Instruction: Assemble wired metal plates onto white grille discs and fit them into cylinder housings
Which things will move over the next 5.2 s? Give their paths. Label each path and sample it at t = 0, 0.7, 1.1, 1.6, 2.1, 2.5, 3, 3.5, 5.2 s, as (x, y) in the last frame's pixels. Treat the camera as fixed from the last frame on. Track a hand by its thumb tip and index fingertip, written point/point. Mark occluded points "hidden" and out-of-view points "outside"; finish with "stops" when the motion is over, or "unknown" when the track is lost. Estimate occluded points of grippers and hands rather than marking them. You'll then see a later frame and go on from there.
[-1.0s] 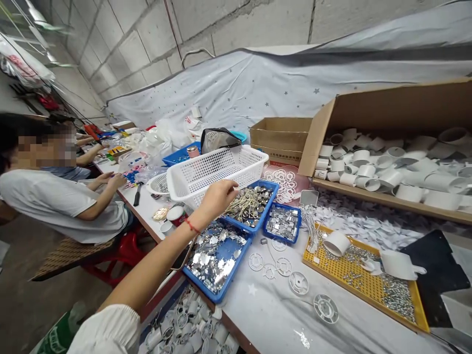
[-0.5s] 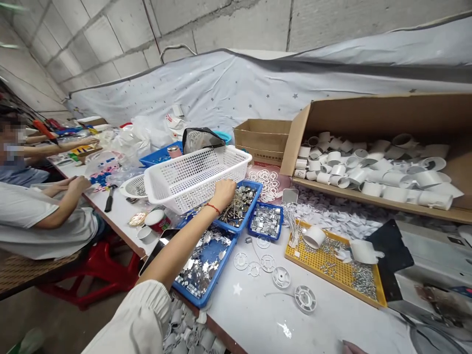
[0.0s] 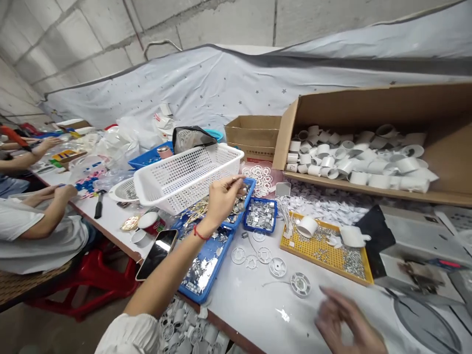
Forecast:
wired metal plate: (241, 178) (331, 315) (353, 305) (384, 301) (381, 305) (377, 311) (326, 286) (324, 295) hidden
white grille disc: (277, 266) (277, 266) (282, 263) (313, 295) (315, 297) (315, 295) (318, 291) (323, 296) (333, 299)
left hand: (243, 180)/(247, 178) (307, 296)/(299, 304) (285, 275)/(289, 251) (329, 324)/(311, 279) (333, 329)/(315, 281) (334, 324)/(312, 278) (316, 299)/(317, 276) (323, 309)/(321, 280) (333, 311)/(325, 284)
right hand: (304, 295)/(312, 274) (336, 308)/(328, 302) (352, 307)/(349, 295) (380, 306)/(390, 294) (371, 308)/(387, 296) (368, 316)/(384, 301) (328, 292)/(331, 288) (322, 296)/(314, 280) outside

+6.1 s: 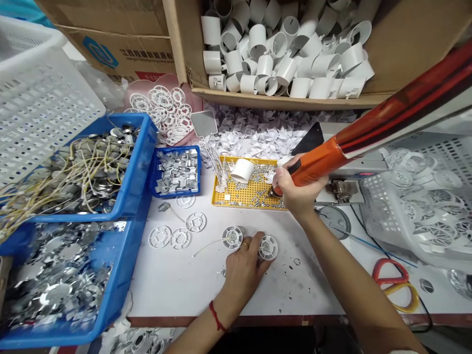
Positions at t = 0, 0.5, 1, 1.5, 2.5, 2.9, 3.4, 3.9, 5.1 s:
white grille disc: (268, 247) (269, 246) (269, 247) (270, 247) (297, 254) stops
white grille disc with wire: (232, 237) (232, 237) (232, 237) (232, 237) (257, 251) (249, 249) (254, 246) (249, 244) (251, 249)
orange electric screwdriver: (317, 163) (376, 234) (366, 235) (332, 208) (279, 166) (278, 169) (305, 159) (368, 195) (393, 200)
left hand: (265, 256)/(261, 234) (266, 254)/(263, 232) (269, 253)/(263, 232) (269, 256)/(265, 234) (261, 254)/(253, 232) (258, 256)/(246, 233) (261, 255)/(248, 233) (257, 259)/(247, 228) (253, 221)/(250, 218)
right hand: (274, 167)/(290, 168) (325, 228)/(343, 225) (305, 239)/(323, 234) unknown

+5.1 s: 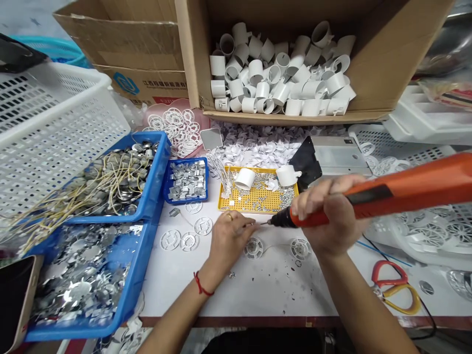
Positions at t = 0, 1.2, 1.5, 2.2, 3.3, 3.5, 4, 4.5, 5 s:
white grille disc: (299, 248) (299, 248) (299, 248) hidden (313, 269) (296, 272) (266, 266) stops
white grille disc with wire: (254, 248) (254, 248) (256, 249) (261, 253) (227, 237) (221, 239) (241, 253) stops
orange electric screwdriver: (372, 197) (416, 311) (374, 262) (329, 248) outside stops
small white fan blade: (271, 184) (271, 184) (271, 184) (271, 184) (271, 184) (271, 184) (267, 188) (262, 191) hidden
left hand: (256, 221)/(253, 219) (267, 277)/(263, 274) (263, 261)/(252, 240) (263, 259)/(254, 254) (248, 247)/(251, 262) (236, 253)/(227, 255) (234, 181)/(234, 172) (238, 146)/(241, 143) (227, 218)/(227, 211)
right hand: (321, 190)/(333, 193) (357, 324)/(361, 295) (316, 261)/(334, 252) (272, 244)/(290, 239) (297, 259)/(305, 242) (281, 264)/(283, 242) (268, 190)/(274, 181) (266, 192)/(263, 189) (266, 197)/(262, 196)

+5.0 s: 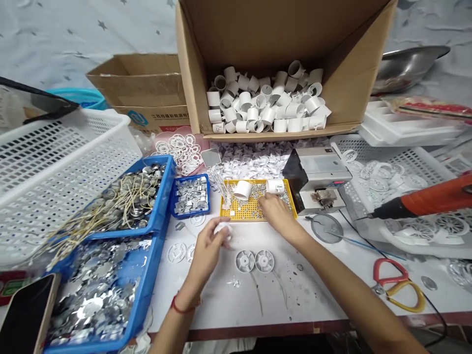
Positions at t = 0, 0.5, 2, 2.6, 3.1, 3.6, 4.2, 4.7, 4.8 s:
white grille disc with wire: (245, 261) (245, 261) (245, 261) (242, 269) (245, 273) (263, 296) (271, 268) (300, 237) (307, 236)
small white fan blade: (223, 232) (232, 265) (243, 292) (242, 270) (245, 274) (267, 306) (274, 271) (304, 233) (311, 233)
left hand: (229, 224)/(229, 219) (240, 264)/(238, 249) (255, 302)/(250, 267) (246, 274)/(239, 242) (244, 276)/(244, 257) (286, 348)/(267, 266) (290, 283)/(278, 250) (254, 195)/(245, 181) (252, 205)/(244, 185)
right hand: (264, 204)/(260, 204) (270, 205)/(272, 199) (256, 281)/(247, 278) (248, 268)/(243, 263) (243, 278)/(239, 254) (265, 321)/(255, 290) (276, 281)/(268, 264) (290, 244)/(292, 223) (296, 244)/(300, 224)

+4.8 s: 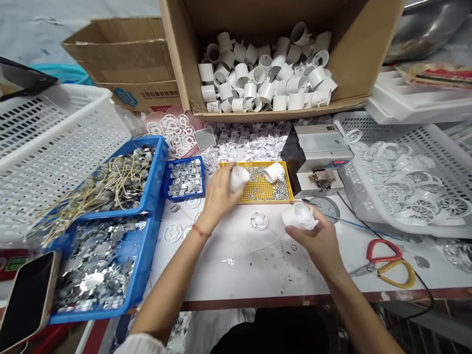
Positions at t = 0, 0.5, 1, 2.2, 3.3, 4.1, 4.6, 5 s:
white grille disc with wire: (299, 217) (272, 224) (269, 224) (257, 238) (247, 263) (246, 259) (235, 246) (229, 238)
white cylinder housing: (239, 178) (251, 253) (245, 256) (237, 240) (247, 268) (246, 264) (235, 250) (229, 242)
small white fan blade: (302, 214) (288, 215) (270, 215) (266, 238) hidden hidden hidden hidden
left hand: (244, 188)/(237, 168) (242, 261)/(245, 235) (233, 260)/(246, 233) (234, 242)/(238, 234) (278, 283)/(266, 253) (268, 269)/(255, 245) (225, 255)/(227, 265) (218, 259)/(220, 267)
right hand: (287, 225)/(293, 206) (276, 224)/(271, 216) (253, 239)/(260, 209) (253, 246)/(253, 225) unknown

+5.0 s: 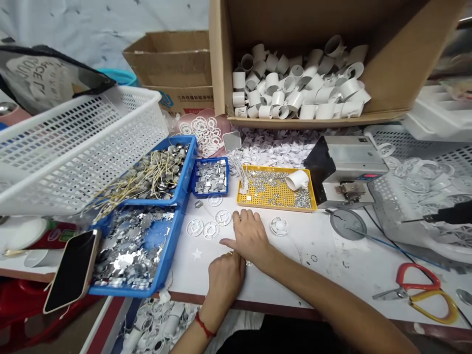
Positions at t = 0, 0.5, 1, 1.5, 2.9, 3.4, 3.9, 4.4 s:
white grille disc: (279, 226) (297, 240) (285, 279) (281, 264) hidden (308, 235) (317, 244) (299, 247)
white grille disc with wire: (252, 235) (243, 224) stops
white cylinder housing: (252, 239) (243, 228) stops
white cylinder housing: (297, 181) (297, 181) (297, 181) (297, 181) (300, 185) (269, 258) (275, 266) (273, 264)
small white fan blade: hidden (296, 236) (288, 285) (289, 266) hidden hidden (313, 230) (295, 232)
left hand: (236, 256)/(236, 264) (294, 246)/(294, 225) (324, 328)/(293, 247) (304, 280)/(290, 255) (298, 199)/(294, 180) (289, 269)/(268, 240) (286, 282)/(278, 249) (286, 288)/(271, 242)
right hand: (218, 240)/(232, 219) (293, 238)/(292, 226) (290, 294)/(274, 267) unknown

